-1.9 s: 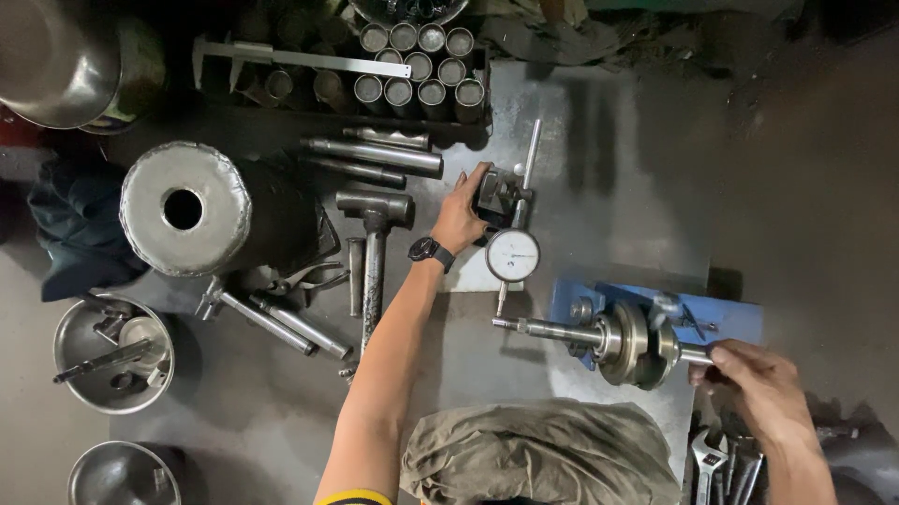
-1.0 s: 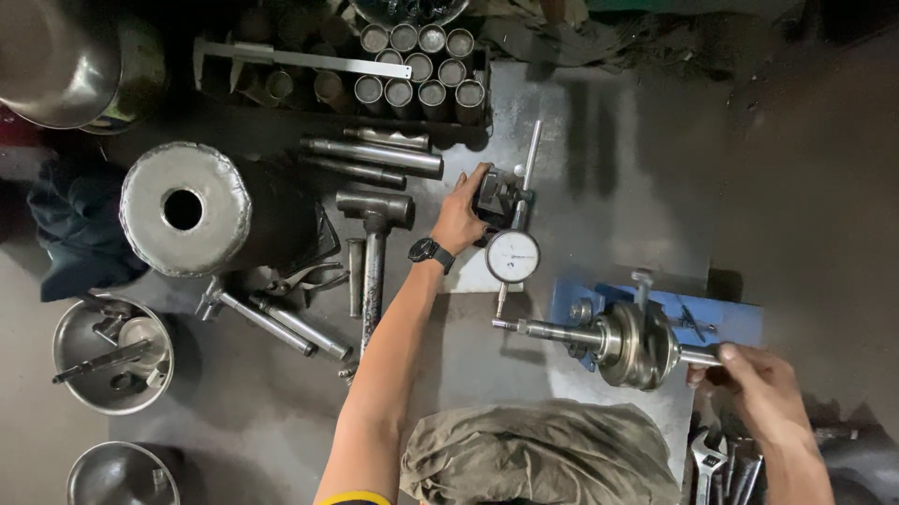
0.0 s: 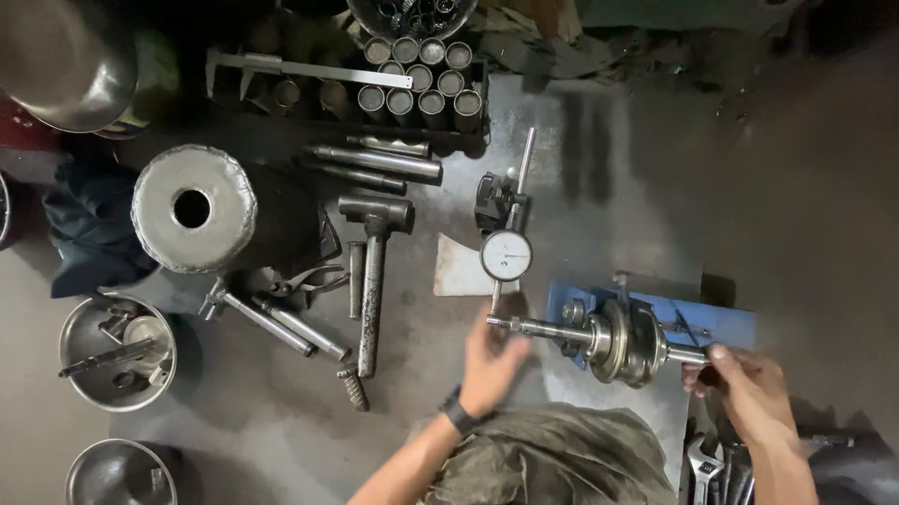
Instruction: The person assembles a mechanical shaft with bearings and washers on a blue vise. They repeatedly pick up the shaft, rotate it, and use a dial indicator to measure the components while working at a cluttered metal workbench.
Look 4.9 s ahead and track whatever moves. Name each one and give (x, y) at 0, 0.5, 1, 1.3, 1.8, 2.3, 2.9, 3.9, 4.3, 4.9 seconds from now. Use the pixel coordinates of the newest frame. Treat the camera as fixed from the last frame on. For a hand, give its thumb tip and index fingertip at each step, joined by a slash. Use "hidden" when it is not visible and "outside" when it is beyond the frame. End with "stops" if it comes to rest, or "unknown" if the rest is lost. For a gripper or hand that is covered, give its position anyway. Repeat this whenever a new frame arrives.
steel crankshaft with bearings and connecting rod: (625, 344) (620, 348) (619, 345) (618, 346) (617, 344) (616, 345) (616, 342) (614, 344) (611, 338) (628, 416)
left hand: (525, 343)/(510, 298) (582, 369)/(558, 311) (582, 367)/(556, 308) (581, 367)/(556, 307) (579, 365)/(555, 308) (579, 364)/(555, 307) (579, 364)/(554, 307) (576, 364)/(554, 308) (554, 346)/(543, 313) (654, 395)/(677, 409)
right hand: (716, 346)/(696, 359) (687, 376)/(690, 341) (695, 359)/(689, 355) (686, 374)/(690, 343) (699, 350)/(687, 350) (691, 368)/(688, 338) (688, 366)/(688, 346) (688, 357)/(684, 353) (688, 347)/(679, 352) (660, 397)/(606, 368)

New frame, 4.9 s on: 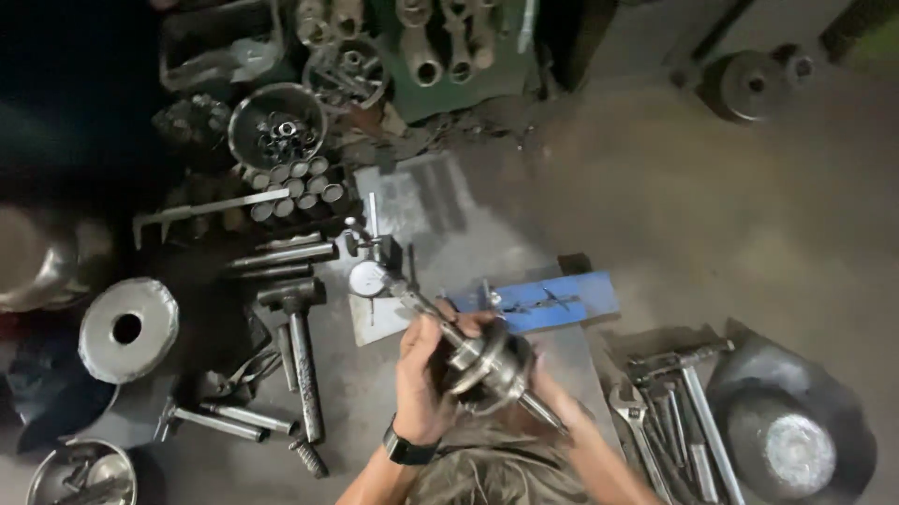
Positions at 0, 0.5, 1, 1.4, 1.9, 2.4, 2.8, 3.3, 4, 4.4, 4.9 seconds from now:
steel crankshaft with bearings and connecting rod: (487, 370) (628, 371) outside (850, 479) (656, 404) (475, 336) (475, 335) (474, 337) (491, 343) stops
left hand: (426, 314)/(455, 323) (639, 331)/(627, 306) (555, 355)/(550, 330) (511, 363)/(513, 345) (590, 400)/(592, 384) (437, 358)/(437, 354) (441, 358)/(441, 355) (443, 359)/(442, 355) (453, 358)/(433, 322) stops
right hand: (540, 360)/(502, 357) (655, 390)/(646, 348) outside (824, 473)/(889, 473) (672, 455)/(707, 349) (495, 384)/(470, 290) (492, 378)/(467, 290) (491, 379)/(468, 292) (563, 328)/(562, 338) (565, 340)/(563, 330) (568, 330)/(570, 339)

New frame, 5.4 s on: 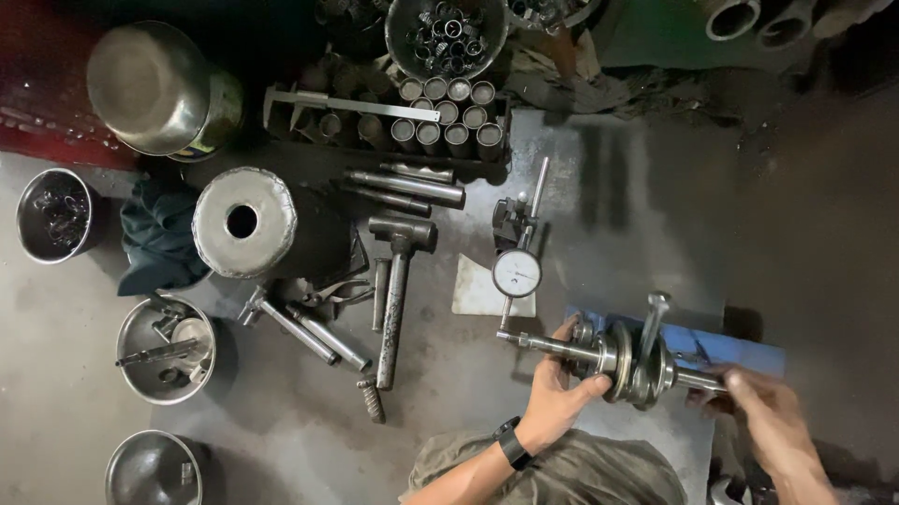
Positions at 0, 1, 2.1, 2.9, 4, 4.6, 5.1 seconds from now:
steel crankshaft with bearings and connecting rod: (634, 365) (632, 365) (632, 368) (632, 367) (630, 366) (615, 364) (611, 364)
left hand: (605, 381)/(578, 320) (604, 384)/(579, 323) (604, 383)/(578, 321) (604, 385)/(578, 323) (602, 382)/(576, 322) (599, 381)/(576, 323) (574, 364)/(553, 320)
right hand: (722, 385)/(707, 380) (712, 388)/(706, 389) (720, 380)/(705, 390) (713, 393)/(710, 386) (704, 404)/(705, 374) (691, 395)/(693, 372) (703, 378)/(684, 372)

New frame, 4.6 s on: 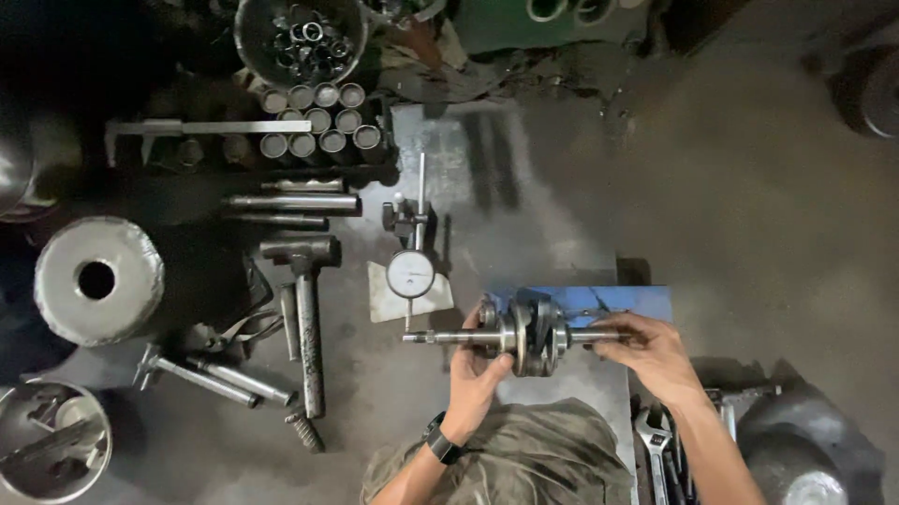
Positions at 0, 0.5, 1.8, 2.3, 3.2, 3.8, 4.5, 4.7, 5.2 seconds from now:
steel crankshaft with bearings and connecting rod: (534, 334) (534, 336) (706, 434) outside (578, 366) (544, 352) (541, 335) stops
olive-green cloth rag: (506, 456) (506, 456) (506, 456) (506, 456) (506, 456) (506, 456) (493, 465) (504, 484) (490, 471)
left hand: (510, 357)/(484, 306) (486, 346)/(463, 307) (742, 494)/(748, 427) (580, 410)/(584, 387) (497, 367)/(500, 360) (480, 355)/(485, 356) (444, 430)/(435, 411) (482, 501)/(484, 472) (435, 461)/(426, 427)
right hand: (598, 348)/(597, 325) (604, 330)/(589, 328) (717, 460)/(721, 452) outside (600, 424)/(603, 314) (566, 399)/(559, 307) (518, 451)/(521, 435) outside (541, 450)/(549, 418)

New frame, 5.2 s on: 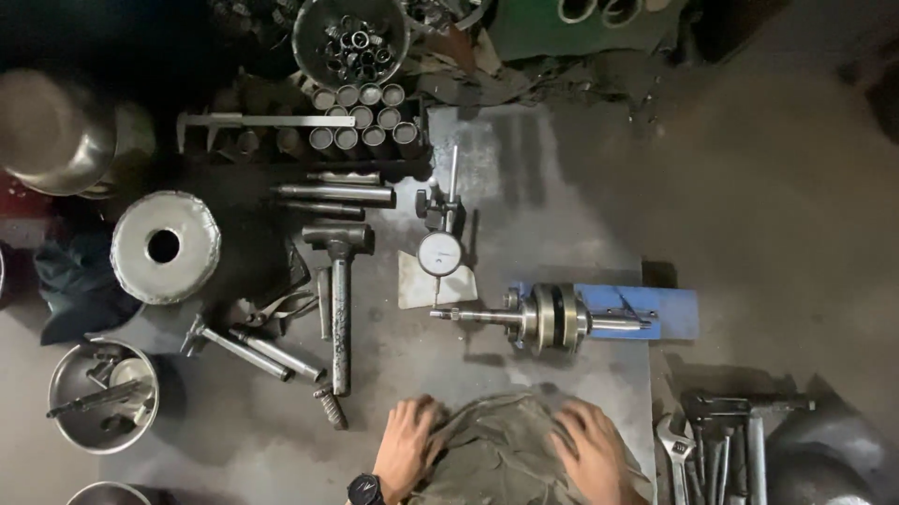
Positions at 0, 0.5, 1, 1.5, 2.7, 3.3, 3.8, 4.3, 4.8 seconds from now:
steel crankshaft with bearings and connecting rod: (553, 318) (553, 318) (549, 319) (551, 320) (550, 318) (552, 318) (569, 324) (740, 469) outside
left hand: (445, 436)/(438, 403) (485, 398)/(485, 376) (492, 346)/(473, 305) (527, 338)/(505, 289) (531, 340)/(505, 289) (527, 339)/(504, 288) (501, 320)/(502, 307) (749, 366)/(737, 383) (709, 388)/(717, 348)
right hand: (551, 437)/(560, 406) (526, 405)/(523, 390) (675, 321)/(644, 323) (633, 320)/(626, 332) (626, 342)/(628, 319) (629, 338)/(626, 324) (634, 342)/(630, 326) (724, 412)/(663, 375) outside

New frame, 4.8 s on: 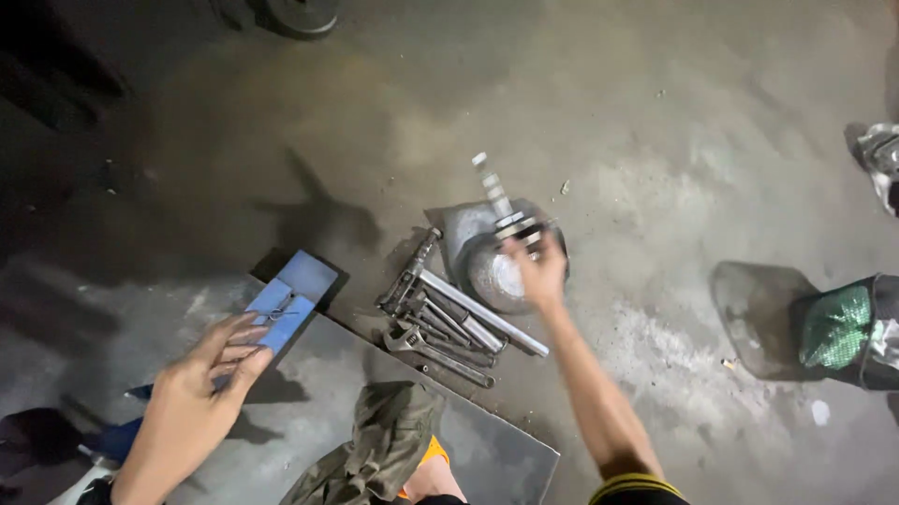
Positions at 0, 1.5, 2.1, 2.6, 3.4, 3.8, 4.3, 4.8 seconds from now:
steel crankshaft with bearings and connecting rod: (520, 236) (155, 448) (187, 433) (213, 411) (209, 418) (226, 411) (210, 419) (227, 412)
left hand: (262, 354)/(253, 315) outside (172, 491)/(179, 486) (151, 493)/(103, 471) (138, 499)/(104, 470) (138, 499)/(110, 468) (146, 497)/(112, 468) (138, 504)/(107, 470)
right hand: (511, 243)/(530, 220) (187, 420)/(158, 403) (208, 411)/(184, 394) (290, 320)/(302, 333) (288, 345)/(283, 334) (304, 331)/(314, 324) (289, 357)/(278, 337) (302, 338)/(312, 331)

